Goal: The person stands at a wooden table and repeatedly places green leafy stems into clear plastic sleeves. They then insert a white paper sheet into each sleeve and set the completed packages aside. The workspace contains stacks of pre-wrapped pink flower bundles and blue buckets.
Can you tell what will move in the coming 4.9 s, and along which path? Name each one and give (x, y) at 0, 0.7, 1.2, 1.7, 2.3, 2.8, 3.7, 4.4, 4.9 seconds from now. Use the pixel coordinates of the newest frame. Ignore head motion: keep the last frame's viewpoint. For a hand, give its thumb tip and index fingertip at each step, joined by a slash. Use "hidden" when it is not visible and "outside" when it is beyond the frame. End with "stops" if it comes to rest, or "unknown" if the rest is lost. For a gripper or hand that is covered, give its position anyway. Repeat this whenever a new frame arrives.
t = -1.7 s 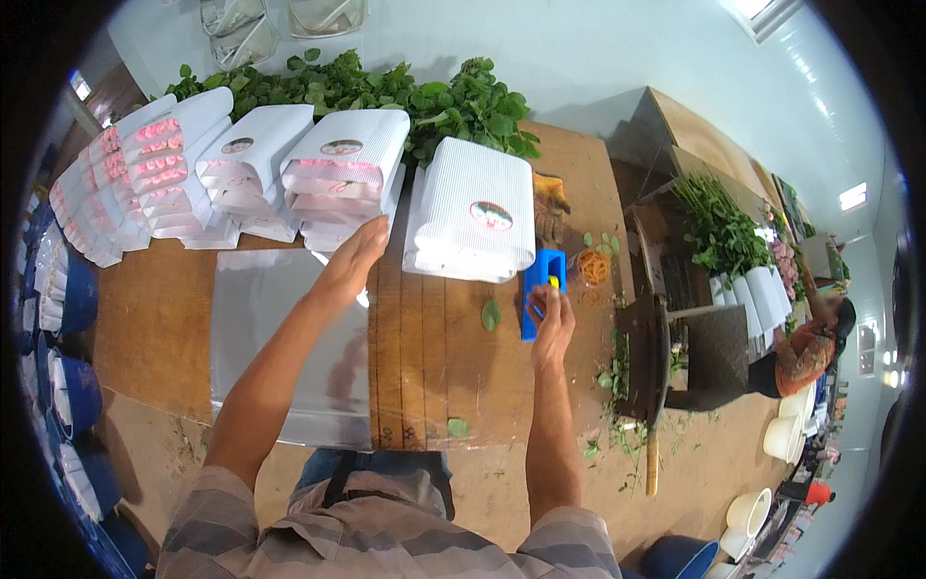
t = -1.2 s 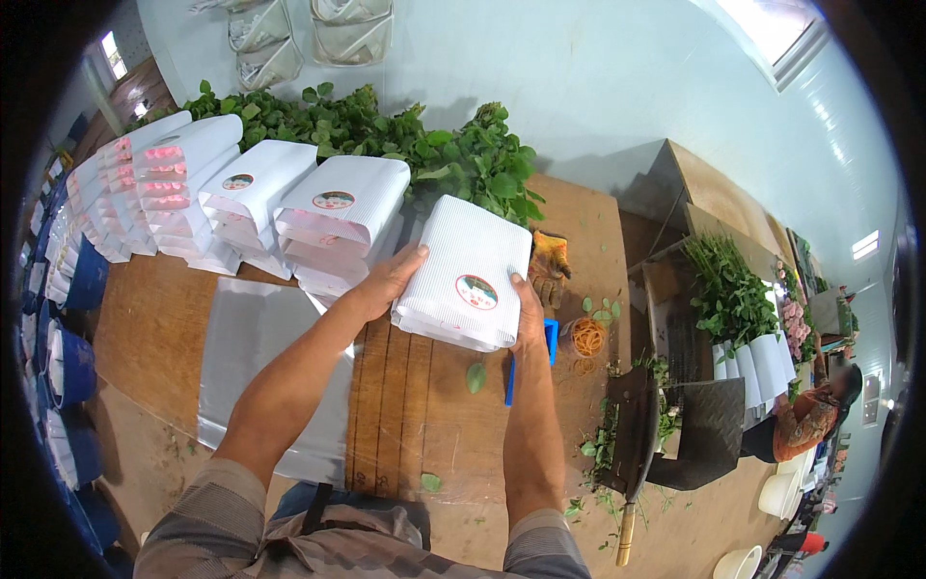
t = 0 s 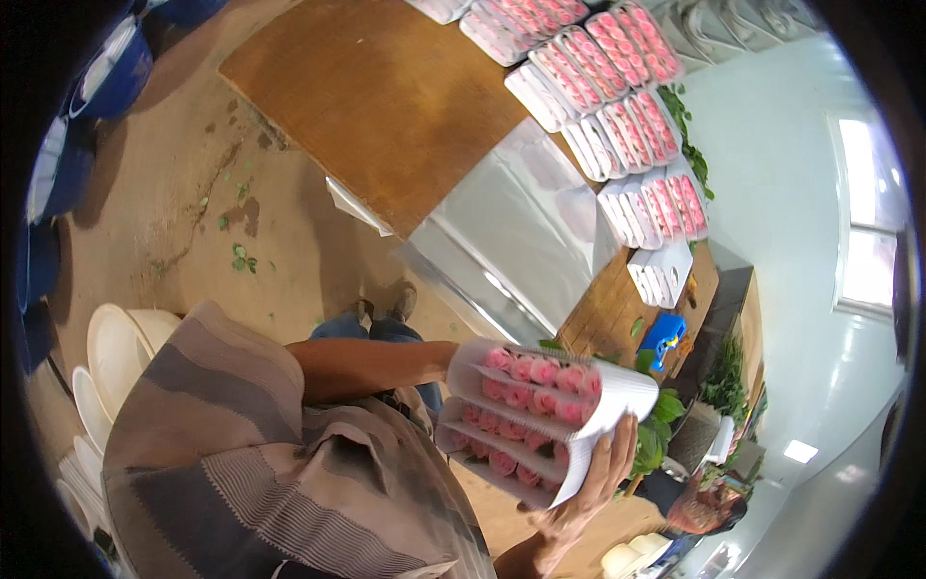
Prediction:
rose bouquet in white corrugated paper: (572, 417) (507, 293) (509, 293) (505, 287) (515, 283) stops
clear plastic wrapping sheet: (509, 232) (509, 232) (509, 232) (509, 232) (487, 239) (490, 243) (496, 241) (460, 323) (511, 291)
left hand: (546, 368)/(569, 380) (464, 291)/(491, 316) (448, 285)/(483, 311) (403, 296)/(386, 275) (382, 307)/(380, 294) (390, 299)/(375, 297) (386, 300)/(385, 288) (402, 268)/(408, 246) (435, 209)/(452, 206)
right hand: (528, 495)/(608, 428) (500, 217)/(510, 212) (498, 213)/(509, 210) (516, 218)/(528, 200) (419, 360)/(419, 352) (396, 319)/(403, 314) (422, 298)/(428, 294) (491, 376)/(503, 367) (593, 350)/(596, 345)

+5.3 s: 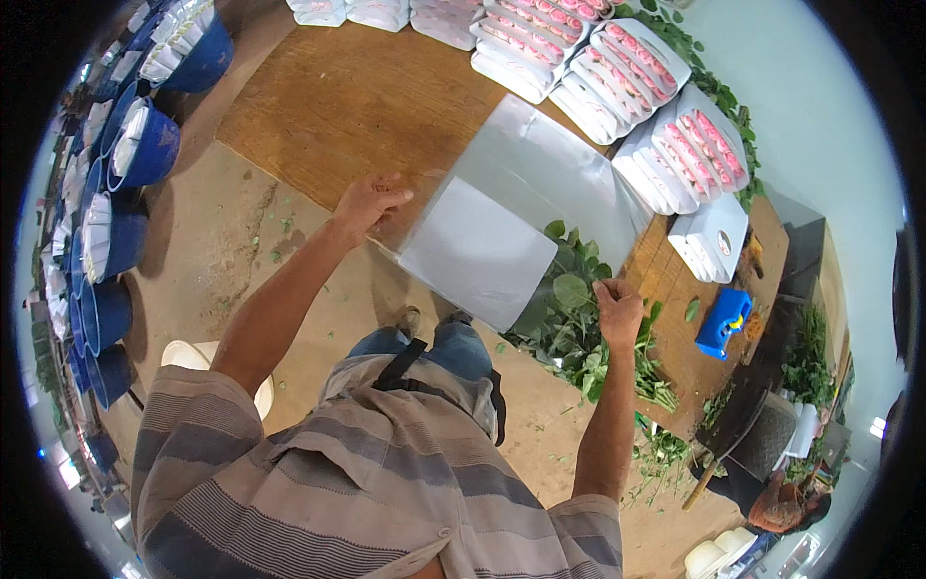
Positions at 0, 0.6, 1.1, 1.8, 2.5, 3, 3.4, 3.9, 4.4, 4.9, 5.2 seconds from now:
rose bouquet in white corrugated paper: (514, 275) (509, 277) (515, 280) (480, 270) (506, 280) (508, 280) (508, 284) (495, 276) (510, 265) (523, 266) (522, 275)
clear plastic wrapping sheet: (506, 275) (506, 275) (514, 276) (480, 268) (506, 273) (498, 269) (504, 267) (483, 259) (483, 258) (490, 252) (506, 257)
left hand: (410, 196)/(402, 183) (437, 202)/(427, 192) (436, 197)/(431, 190) (396, 197)/(387, 181) (437, 209)/(431, 187) (448, 216)/(438, 190) (443, 221)/(432, 201) (445, 217)/(436, 195) (400, 238)/(413, 265) (469, 184)/(463, 190) (510, 153)/(507, 151)
right hand: (598, 285)/(603, 284) (597, 278)/(604, 283) (695, 350)/(693, 354) (718, 353)/(714, 356) (656, 318)/(662, 308) (545, 246)/(544, 227) (550, 236)/(547, 221) (510, 276)/(532, 223) (491, 289)/(501, 214) (472, 303)/(482, 237) (460, 304)/(471, 237)

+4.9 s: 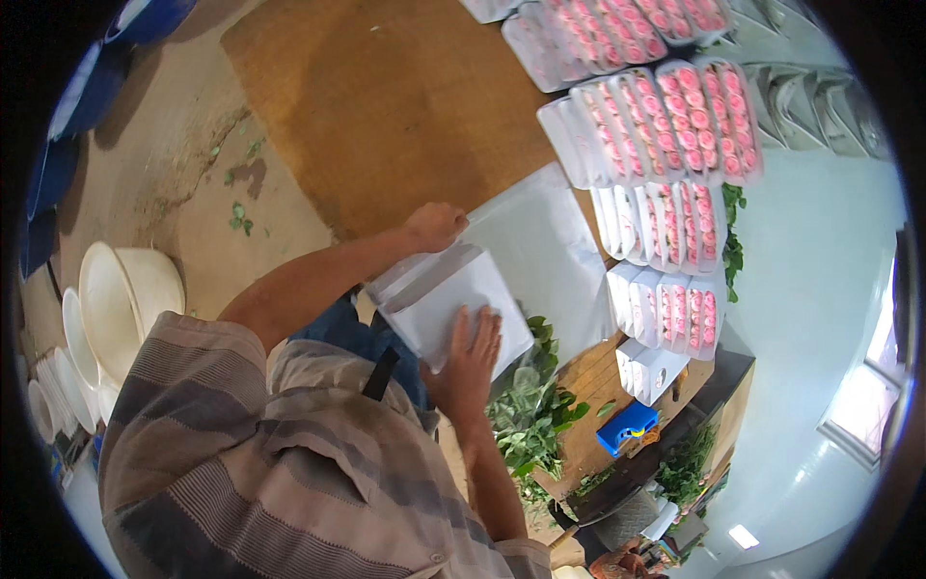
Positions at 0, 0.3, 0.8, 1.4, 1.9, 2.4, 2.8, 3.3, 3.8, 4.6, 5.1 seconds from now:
rose bouquet in white corrugated paper: (485, 333) (480, 344) (481, 342) (475, 341) (478, 351) (478, 351) (473, 346) (471, 340) (479, 332) stops
clear plastic wrapping sheet: (463, 318) (473, 332) (472, 335) (475, 336) (474, 349) (474, 349) hidden hidden hidden hidden hidden
clear plastic wrapping sheet: (538, 261) (535, 259) (549, 267) (542, 270) (535, 294) (502, 306) (486, 337) (475, 334) (474, 330) stops
left hand: (466, 227)/(456, 226) (521, 214)/(517, 207) (526, 249)/(537, 210) (534, 242)/(534, 236) (510, 262)/(509, 259) (498, 274)/(501, 267) (491, 314)/(545, 315) (461, 270)/(473, 272) (392, 267)/(402, 256) (426, 255)/(411, 237) (413, 288)/(401, 240)
right hand: (427, 360)/(464, 308) (417, 359)/(454, 307) (405, 348)/(456, 298) (405, 346)/(454, 298) (593, 285)/(628, 271) (562, 348)/(566, 330) (515, 379)/(515, 341) (494, 374)/(502, 347) (456, 371)/(456, 364) (448, 372)/(450, 370) (447, 367)/(446, 367)

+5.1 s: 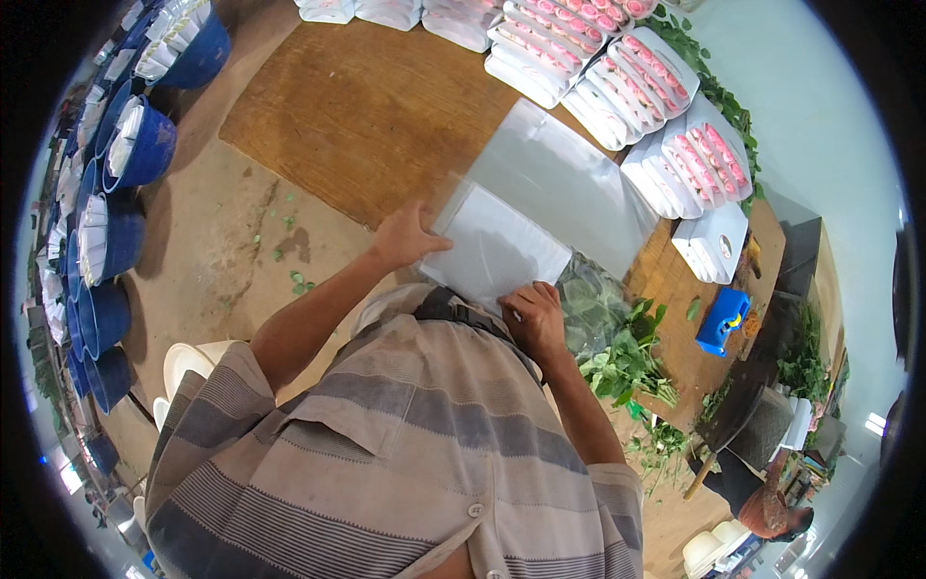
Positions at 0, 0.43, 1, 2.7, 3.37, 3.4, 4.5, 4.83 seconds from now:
rose bouquet in white corrugated paper: (532, 269) (530, 275) (506, 279) (537, 286) (536, 284) (536, 285) (443, 262) (467, 270)
clear plastic wrapping sheet: (524, 263) (521, 270) (513, 280) (521, 277) (525, 275) (525, 276) (462, 267) (486, 276)
left hand: (448, 244)/(424, 213) (444, 247)/(433, 226) (411, 247)/(408, 228) (444, 260)/(437, 235) (440, 252)/(436, 230) (438, 253)/(434, 230) (376, 244)/(369, 221) (384, 243)/(379, 221)
right hand: (508, 306)/(505, 305) (502, 322)/(499, 317) (681, 340)/(687, 337) (460, 278)/(471, 296) (470, 342)/(472, 358) (486, 347)/(485, 362) (713, 352)/(709, 355) (691, 375)/(687, 382)

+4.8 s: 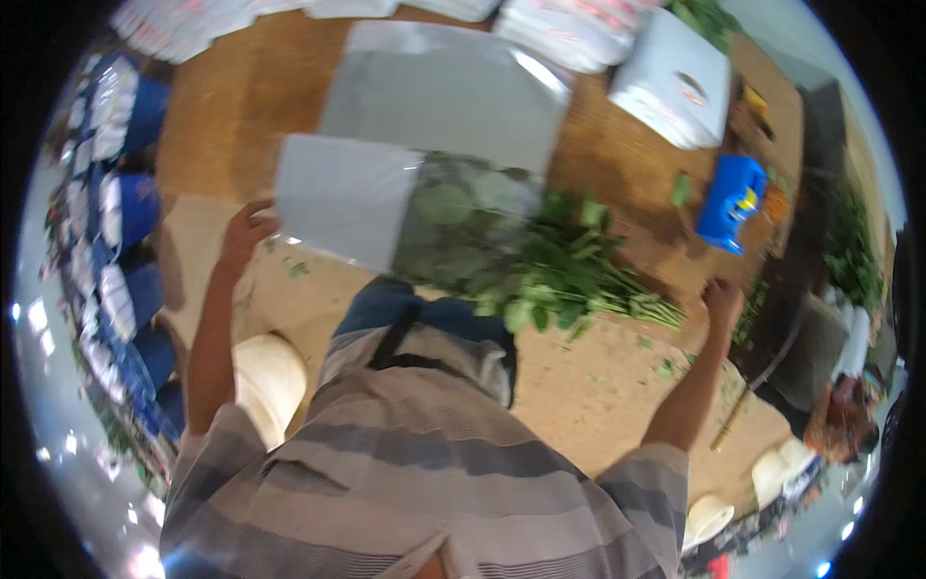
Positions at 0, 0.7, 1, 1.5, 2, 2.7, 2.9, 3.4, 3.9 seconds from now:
rose bouquet in white corrugated paper: (394, 210) (422, 201) (425, 205) (430, 203) (401, 208) (397, 208) (397, 202) (410, 188) (420, 186)
clear plastic wrapping sheet: (402, 211) (403, 199) (412, 201) (423, 201) (401, 208) (386, 205) (390, 200) (395, 184) (405, 184)
left hand: (274, 220)/(273, 200) (306, 212)/(303, 202) (314, 212)/(310, 203) (345, 240)/(328, 190) (441, 263)/(450, 259) (447, 241)/(448, 238) (454, 239)/(456, 235) (483, 248)/(481, 245) (497, 228)/(493, 223)
right hand: (711, 284)/(708, 294) (413, 243)/(421, 257) (417, 258)/(424, 273) (499, 294)/(527, 294) (526, 250)/(535, 228) (464, 265)/(475, 244) (468, 253)/(476, 239) (505, 237)/(508, 248) (511, 215)/(516, 227)

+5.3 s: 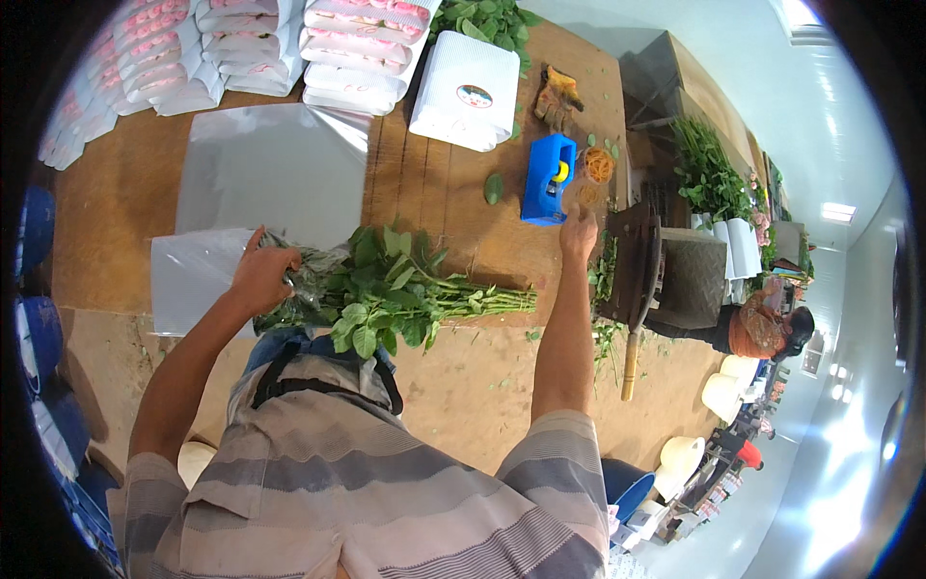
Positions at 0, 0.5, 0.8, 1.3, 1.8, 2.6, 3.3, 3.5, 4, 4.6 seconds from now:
rose bouquet in white corrugated paper: (253, 284) (247, 288) (259, 278) (272, 274) (277, 271) (262, 288) (263, 282) (263, 282) (263, 282) (253, 277)
clear plastic wrapping sheet: (229, 282) (223, 285) (230, 278) (244, 275) (251, 271) (237, 287) (247, 283) (247, 283) (247, 283) (236, 274)
left hand: (290, 294)/(294, 268) (283, 297)/(287, 270) (292, 288)/(295, 262) (306, 281)/(310, 251) (307, 276)/(318, 266) (351, 314)/(350, 290) (544, 222)/(539, 225) (546, 232)/(541, 229) (324, 210)/(322, 169) (332, 292)/(349, 253)
right hand: (571, 205)/(578, 206) (557, 218)/(552, 223) (543, 248)/(543, 247) (330, 265)/(344, 267) (325, 301)/(335, 315) (551, 185)/(549, 195) (524, 359)/(518, 361) (516, 361)/(510, 364) (354, 397)/(349, 396) (317, 386)/(316, 393)

